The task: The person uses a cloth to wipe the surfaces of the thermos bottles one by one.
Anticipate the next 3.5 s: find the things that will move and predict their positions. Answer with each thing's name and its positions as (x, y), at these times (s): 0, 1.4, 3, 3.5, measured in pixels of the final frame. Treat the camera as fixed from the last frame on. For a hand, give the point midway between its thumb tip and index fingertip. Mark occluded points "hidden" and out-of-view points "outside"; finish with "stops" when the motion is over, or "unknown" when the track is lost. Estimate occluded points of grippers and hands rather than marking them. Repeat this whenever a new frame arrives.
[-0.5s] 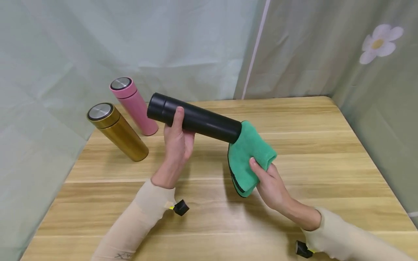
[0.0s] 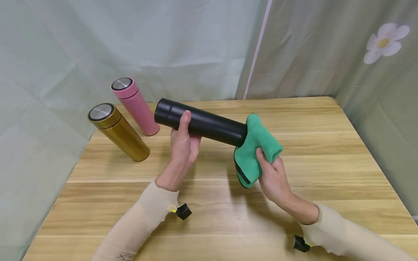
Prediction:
green cleaning cloth: (255, 149) (241, 154) hidden (260, 138)
right hand: (247, 145) (239, 137) unknown

